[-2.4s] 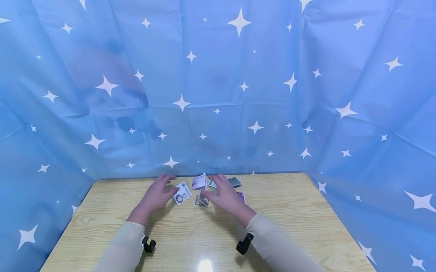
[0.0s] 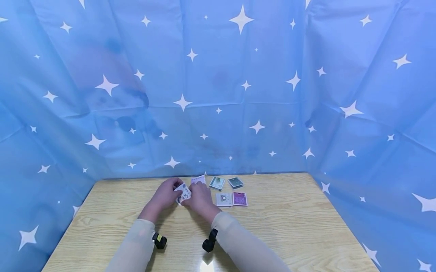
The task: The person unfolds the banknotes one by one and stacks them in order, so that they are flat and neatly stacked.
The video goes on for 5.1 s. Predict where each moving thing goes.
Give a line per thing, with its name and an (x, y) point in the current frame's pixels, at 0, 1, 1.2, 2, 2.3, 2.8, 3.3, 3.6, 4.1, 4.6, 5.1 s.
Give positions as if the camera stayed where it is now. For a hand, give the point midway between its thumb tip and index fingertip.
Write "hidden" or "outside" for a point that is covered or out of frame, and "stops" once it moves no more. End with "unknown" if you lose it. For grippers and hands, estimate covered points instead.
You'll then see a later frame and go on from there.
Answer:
pale blue 10 yuan banknote: (183, 193) (195, 192) (200, 195) (218, 218) (223, 223) (221, 224) (220, 222) (220, 221) (220, 223) (223, 224) (225, 224)
left hand: (187, 189) (198, 185) (202, 189) (220, 211) (223, 216) (224, 216) (224, 213) stops
right hand: (190, 200) (203, 187) (208, 190) (225, 210) (228, 215) (227, 216) (229, 213) (230, 212) (232, 218) (232, 218) (230, 215)

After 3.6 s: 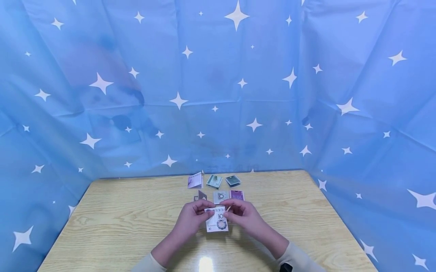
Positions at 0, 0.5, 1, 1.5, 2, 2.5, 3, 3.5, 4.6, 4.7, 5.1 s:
left hand: (220, 211) (221, 213) (220, 213) (218, 212) (215, 212) (216, 218) (215, 219) (214, 219) (210, 219) (210, 218) (206, 214)
right hand: (227, 211) (229, 216) (228, 216) (227, 213) (231, 213) stops

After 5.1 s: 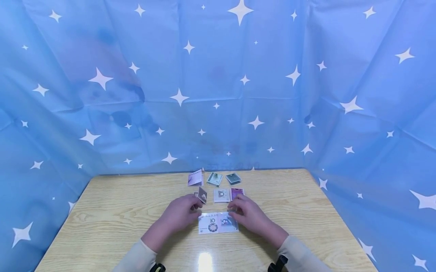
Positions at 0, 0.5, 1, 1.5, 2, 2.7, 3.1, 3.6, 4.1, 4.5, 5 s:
light purple 5 yuan banknote: (195, 178) (195, 178) (195, 178) (195, 179) (195, 179) (197, 177) (200, 173) (205, 174) (212, 185) (216, 194) (217, 201)
left hand: (206, 212) (196, 194) (194, 177) (196, 178) (197, 179) (197, 175) (200, 170) (205, 173) (210, 182) (214, 191) (215, 198)
right hand: (234, 213) (224, 189) (205, 172) (204, 178) (203, 180) (205, 174) (208, 168) (213, 170) (220, 180) (224, 188) (225, 195)

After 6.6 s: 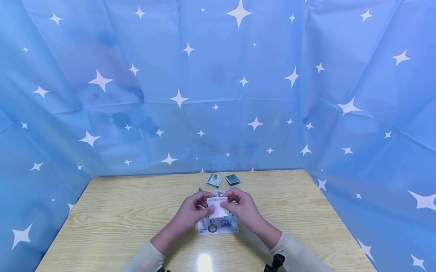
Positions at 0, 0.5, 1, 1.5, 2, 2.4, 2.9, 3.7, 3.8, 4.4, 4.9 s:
light purple 5 yuan banknote: (217, 207) (218, 209) (218, 207) (216, 207) (218, 209) (218, 211) (219, 217) (218, 223) stops
left hand: (220, 204) (220, 205) (217, 203) (215, 201) (218, 203) (219, 205) (219, 211) (217, 218) stops
right hand: (227, 201) (226, 203) (230, 201) (234, 201) (230, 201) (229, 204) (229, 210) (229, 216) stops

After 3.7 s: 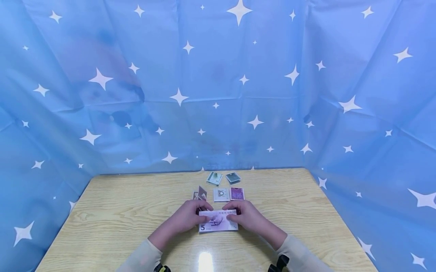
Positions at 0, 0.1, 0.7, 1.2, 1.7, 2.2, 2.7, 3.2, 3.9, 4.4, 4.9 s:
left hand: (217, 216) (217, 216) (216, 217) (215, 218) (215, 217) (215, 217) (214, 217) (214, 216) (209, 185) (215, 173) (218, 176)
right hand: (229, 214) (230, 214) (230, 215) (229, 215) (230, 215) (231, 216) (231, 216) (231, 216) (232, 190) (226, 174) (223, 178)

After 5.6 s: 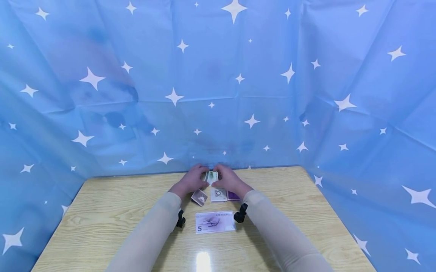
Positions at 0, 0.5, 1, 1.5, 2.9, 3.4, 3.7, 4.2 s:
light green banknote: (212, 178) (211, 177) (211, 174) (211, 179) (209, 191) (208, 198) (209, 194) (211, 193)
left hand: (215, 177) (215, 175) (215, 170) (215, 176) (212, 185) (216, 187) (213, 184) (211, 187)
right hand: (217, 179) (218, 176) (218, 171) (219, 176) (220, 190) (218, 197) (219, 192) (221, 190)

